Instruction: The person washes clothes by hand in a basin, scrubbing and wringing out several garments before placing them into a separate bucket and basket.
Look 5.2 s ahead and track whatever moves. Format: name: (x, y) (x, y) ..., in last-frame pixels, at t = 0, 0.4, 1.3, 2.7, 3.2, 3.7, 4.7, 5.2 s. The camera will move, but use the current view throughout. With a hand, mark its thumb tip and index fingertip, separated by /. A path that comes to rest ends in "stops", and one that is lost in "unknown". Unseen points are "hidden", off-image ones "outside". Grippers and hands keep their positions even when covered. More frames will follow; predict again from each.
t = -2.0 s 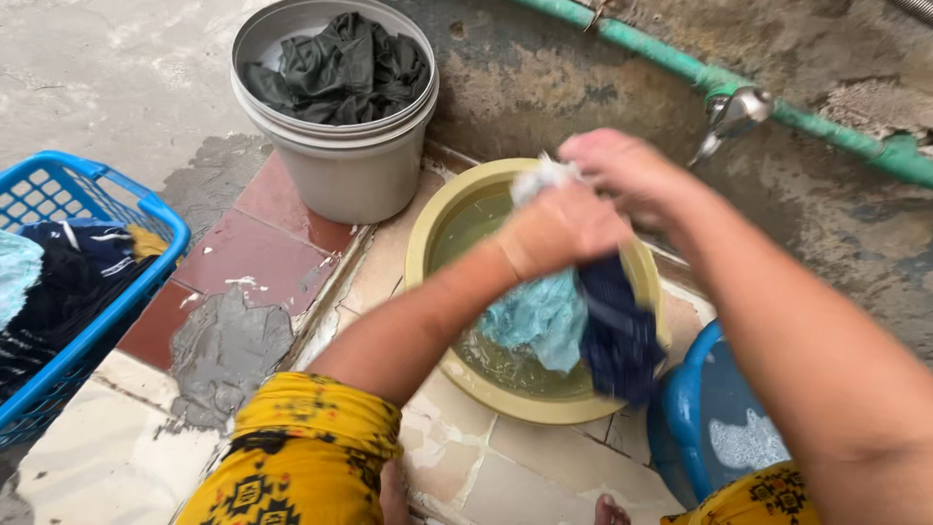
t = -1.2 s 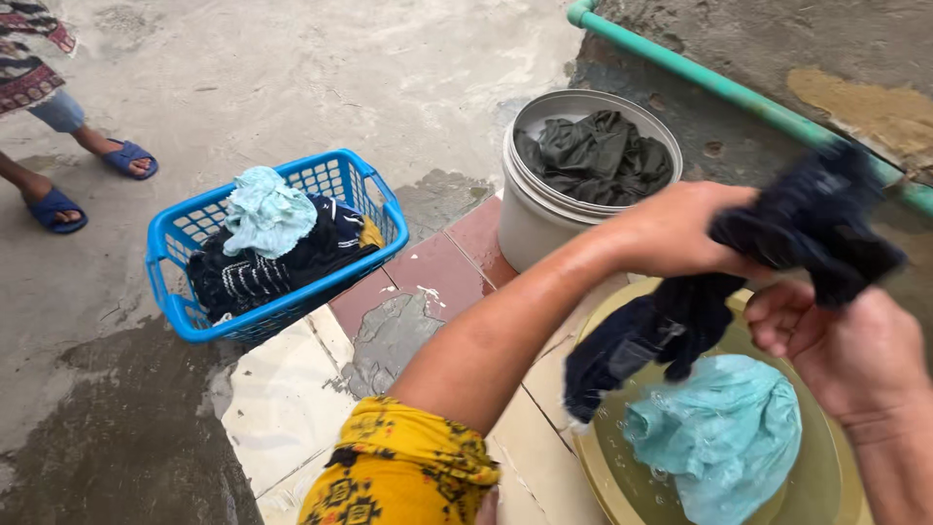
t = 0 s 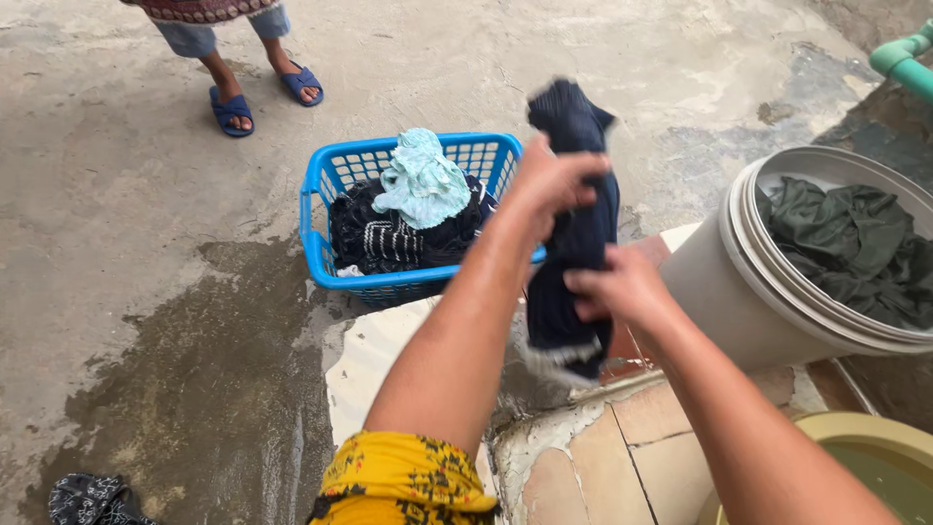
navy garment with white lace trim: (573, 233) (462, 229) stops
left hand: (597, 167)/(558, 140) (613, 244)/(614, 245) outside unknown
right hand: (568, 279)/(569, 269) (577, 300)/(577, 304) outside unknown

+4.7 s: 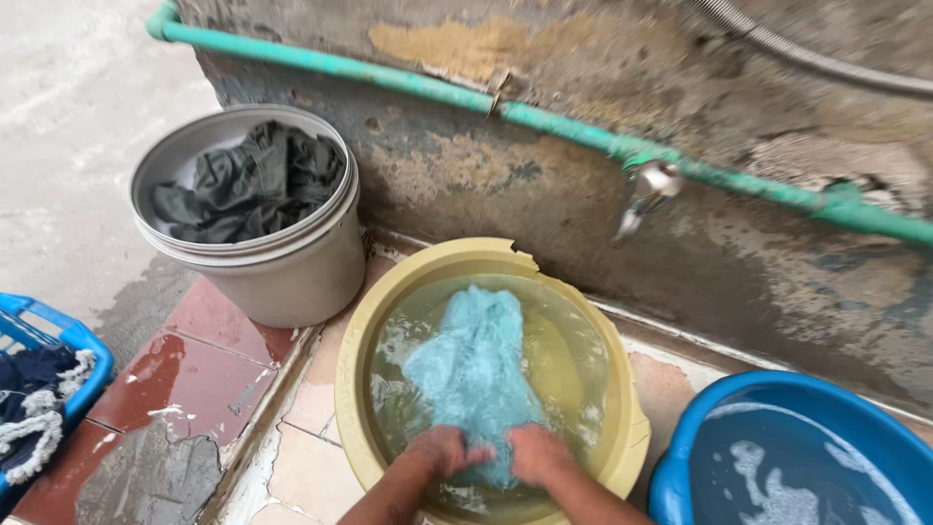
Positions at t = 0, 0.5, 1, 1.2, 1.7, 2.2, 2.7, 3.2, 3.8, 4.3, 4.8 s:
long light turquoise garment: (478, 372) (504, 347) (476, 192) (485, 297) (510, 284) (517, 304) (533, 313) (503, 308) (498, 283) (543, 356) (511, 370)
left hand: (475, 452)/(455, 446) (540, 237)/(541, 215) (354, 63)/(341, 36) (413, 304)/(404, 286) (552, 343)/(520, 301) (480, 269)/(516, 258) (463, 347)/(470, 320) (502, 272)/(483, 268) (464, 225)/(451, 213) (552, 343)/(551, 325) (578, 431)/(578, 417)
right hand: (519, 456)/(515, 445) (553, 283)/(585, 179) (527, 260)/(535, 245) (544, 246)/(548, 229) (520, 261)/(513, 187) (619, 311)/(526, 302) (587, 265)/(564, 266) (540, 256)/(513, 265) (533, 256)/(508, 247) (513, 263)/(499, 271) (482, 369)/(485, 364)

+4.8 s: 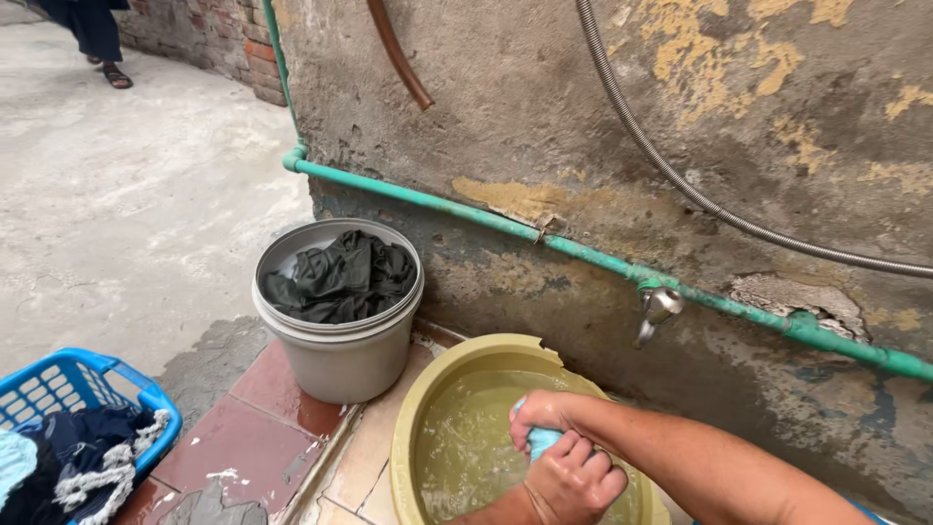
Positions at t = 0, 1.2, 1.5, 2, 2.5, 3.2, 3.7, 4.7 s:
long light turquoise garment: (544, 440) (587, 394) (564, 414) (541, 452) (477, 465) (492, 487) outside (294, 370)
left hand: (605, 490)/(604, 477) (587, 460)/(592, 445) (508, 353)/(500, 352) (462, 341)/(479, 339) (391, 343)/(411, 339) (476, 381)/(462, 352) (435, 404)/(444, 384) (265, 305)/(256, 300)
right hand: (516, 442)/(517, 437) (550, 367)/(556, 369) (570, 366)/(563, 367) (535, 461)/(527, 394) (558, 368)/(572, 367) (516, 220)/(511, 195) (461, 435)/(447, 398) (406, 280)/(404, 273)

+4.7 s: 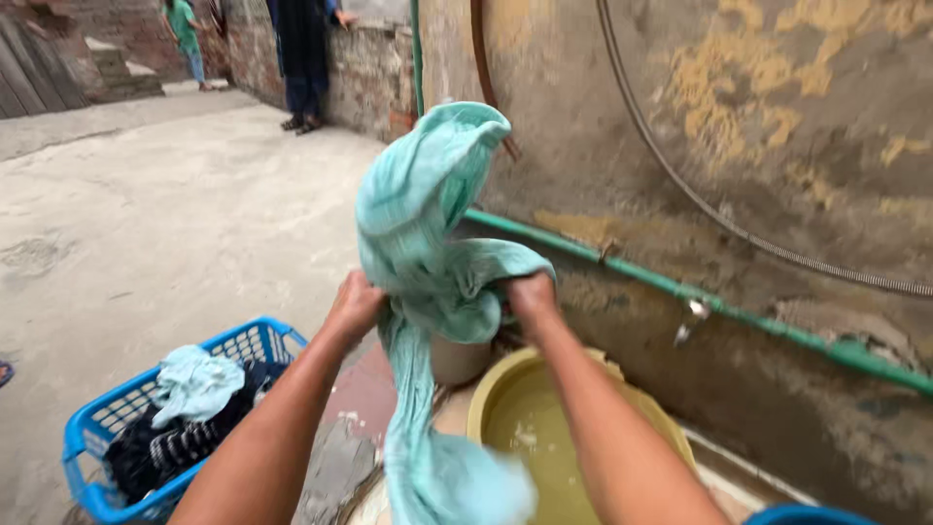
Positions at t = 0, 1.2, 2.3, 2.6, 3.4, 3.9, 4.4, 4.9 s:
long light turquoise garment: (434, 284) (283, 389) (225, 411) stops
left hand: (402, 292)/(396, 290) (275, 332)/(265, 321) (385, 367)/(384, 369) (454, 341)/(452, 344) (447, 375)/(446, 374) (427, 373)/(424, 364) (401, 410)/(401, 405) (368, 421)/(368, 421)
right hand: (487, 284)/(486, 282) (297, 353)/(295, 346) (385, 381)/(382, 381) (456, 358)/(452, 358) (450, 383)/(446, 384) (426, 385)/(418, 375) (405, 410)/(404, 409) (388, 433)/(387, 430)

